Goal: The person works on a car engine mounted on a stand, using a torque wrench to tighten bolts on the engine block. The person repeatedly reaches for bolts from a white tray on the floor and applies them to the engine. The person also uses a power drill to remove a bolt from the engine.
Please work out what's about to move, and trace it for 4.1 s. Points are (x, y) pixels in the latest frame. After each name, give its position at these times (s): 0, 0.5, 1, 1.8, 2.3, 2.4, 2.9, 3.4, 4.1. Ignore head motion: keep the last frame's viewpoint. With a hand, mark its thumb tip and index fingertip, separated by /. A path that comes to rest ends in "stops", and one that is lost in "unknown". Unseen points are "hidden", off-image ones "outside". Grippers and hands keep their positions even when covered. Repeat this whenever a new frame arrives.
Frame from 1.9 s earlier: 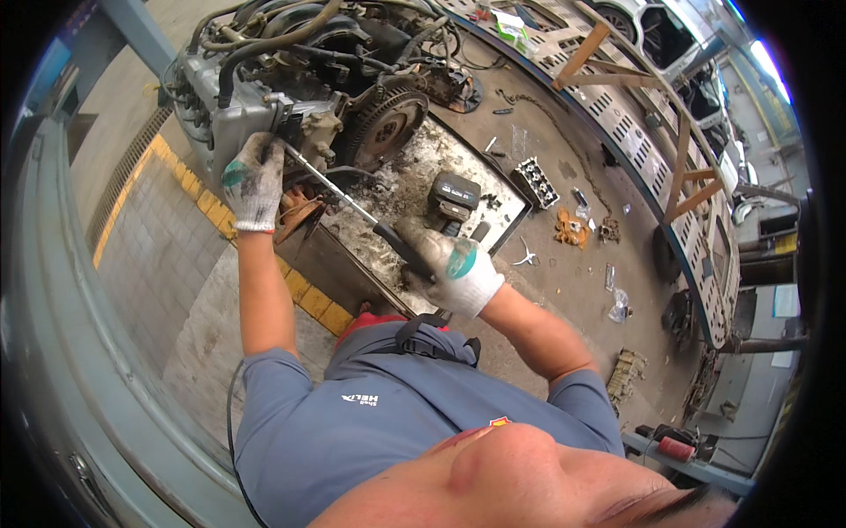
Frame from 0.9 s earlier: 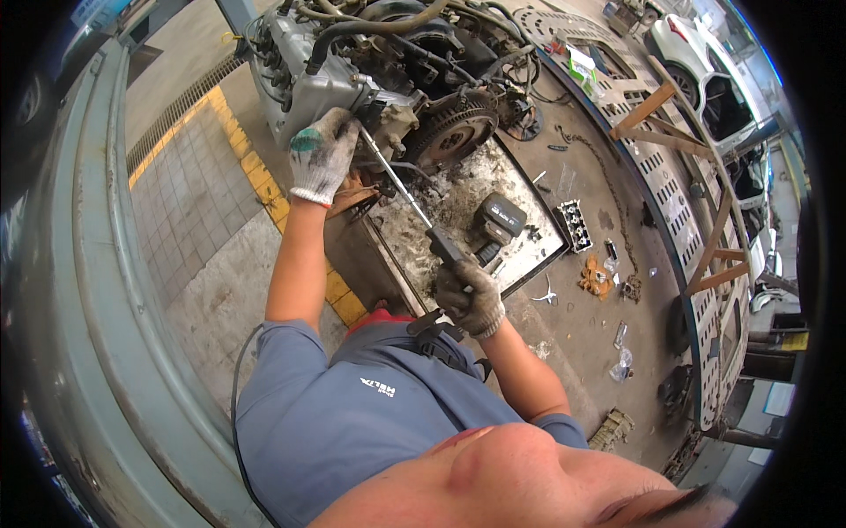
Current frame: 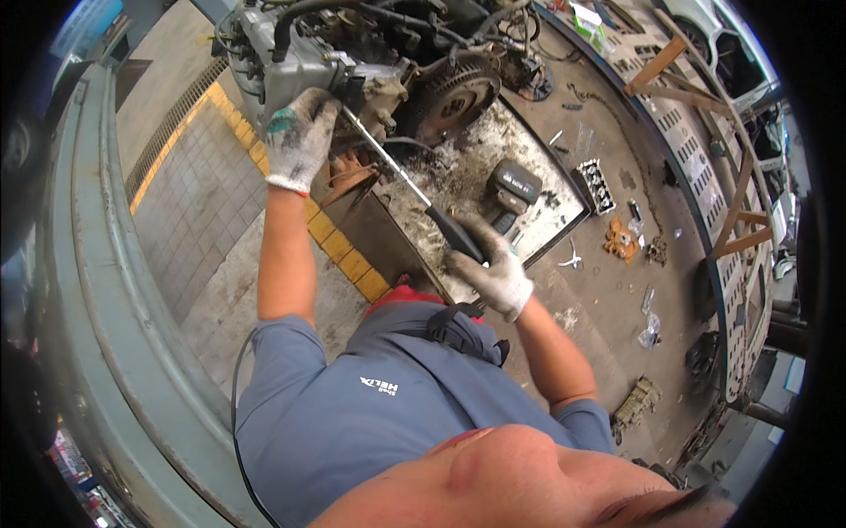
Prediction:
long chrome socket wrench with black handle: (412, 186) (413, 182) (404, 193) (379, 208) (388, 205) (392, 201) stops
right hand: (457, 256)/(455, 216) (455, 251)/(461, 205) (440, 267)/(446, 223) (414, 288)/(417, 239) (432, 282)/(433, 234) (432, 279)/(425, 237) (450, 256)/(423, 233) (439, 272)/(426, 236) (442, 269)/(436, 236)

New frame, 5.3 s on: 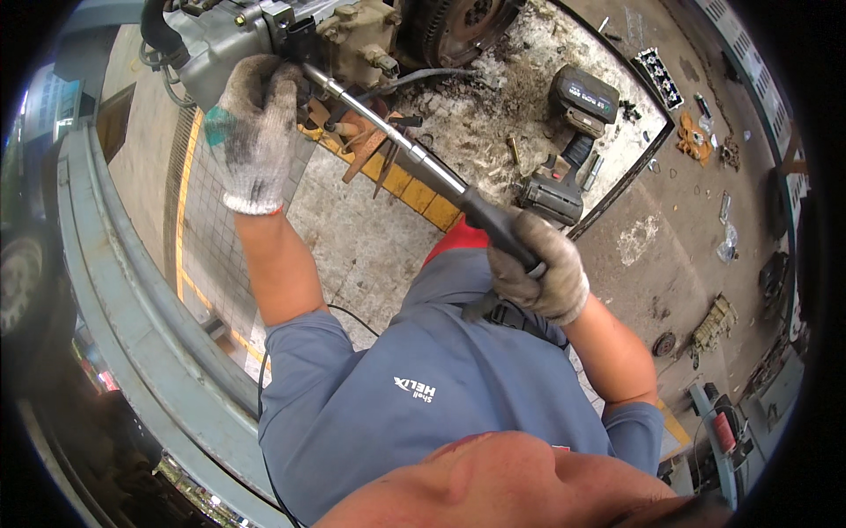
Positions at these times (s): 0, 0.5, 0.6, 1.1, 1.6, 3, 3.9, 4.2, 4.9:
long chrome socket wrench with black handle: (431, 161) (435, 163) (435, 163) (429, 161) (438, 170) (447, 162) (453, 170) (456, 171) (519, 201)
left hand: (290, 74)/(287, 68) (288, 75)/(284, 66) (288, 76)/(285, 68) (291, 75)/(287, 64) (341, 132)/(326, 117) (409, 123)/(426, 113) (406, 112)/(417, 113) (406, 115)/(423, 111) (315, 135)/(298, 126)
right hand: (514, 247)/(487, 218) (502, 267)/(501, 204) (504, 273)/(509, 201) (495, 276)/(493, 201) (519, 264)/(477, 208) (491, 245)/(483, 182) (517, 269)/(499, 188) (514, 267)/(500, 184) (595, 275)/(581, 219)

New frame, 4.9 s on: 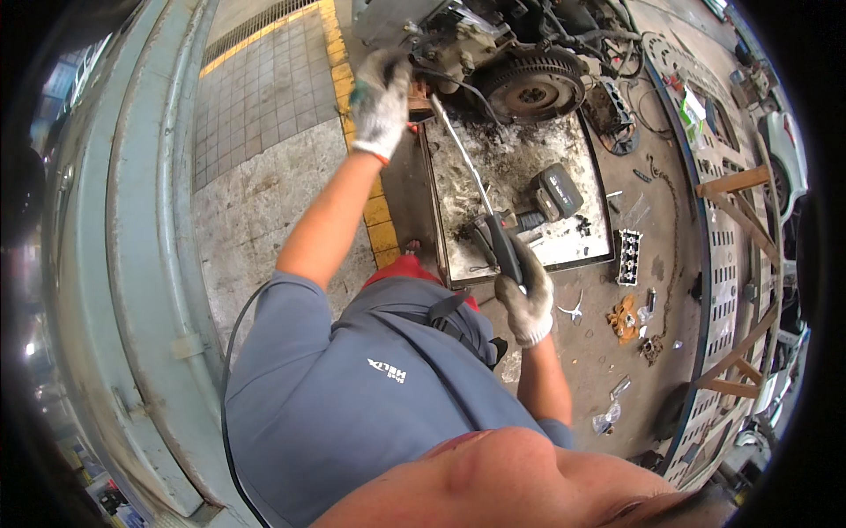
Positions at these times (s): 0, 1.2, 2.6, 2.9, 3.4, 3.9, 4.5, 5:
long chrome socket wrench with black handle: (481, 193) (584, 349) hidden hidden hidden (649, 356) (657, 337) (658, 327)
left hand: (409, 66)/(403, 56) (437, 24)/(423, 10) (576, 265)/(581, 238) (580, 266)/(583, 241) (580, 330)/(565, 319) (620, 341)/(607, 330) (585, 378)/(566, 375) (561, 367)/(543, 365)
right hand: (502, 278)/(513, 234) (553, 388)/(568, 377) (597, 390)/(590, 393) (628, 359)/(622, 363) (640, 345)/(635, 347) (645, 364)/(643, 359) (651, 343)/(650, 345) (654, 322)/(653, 326)

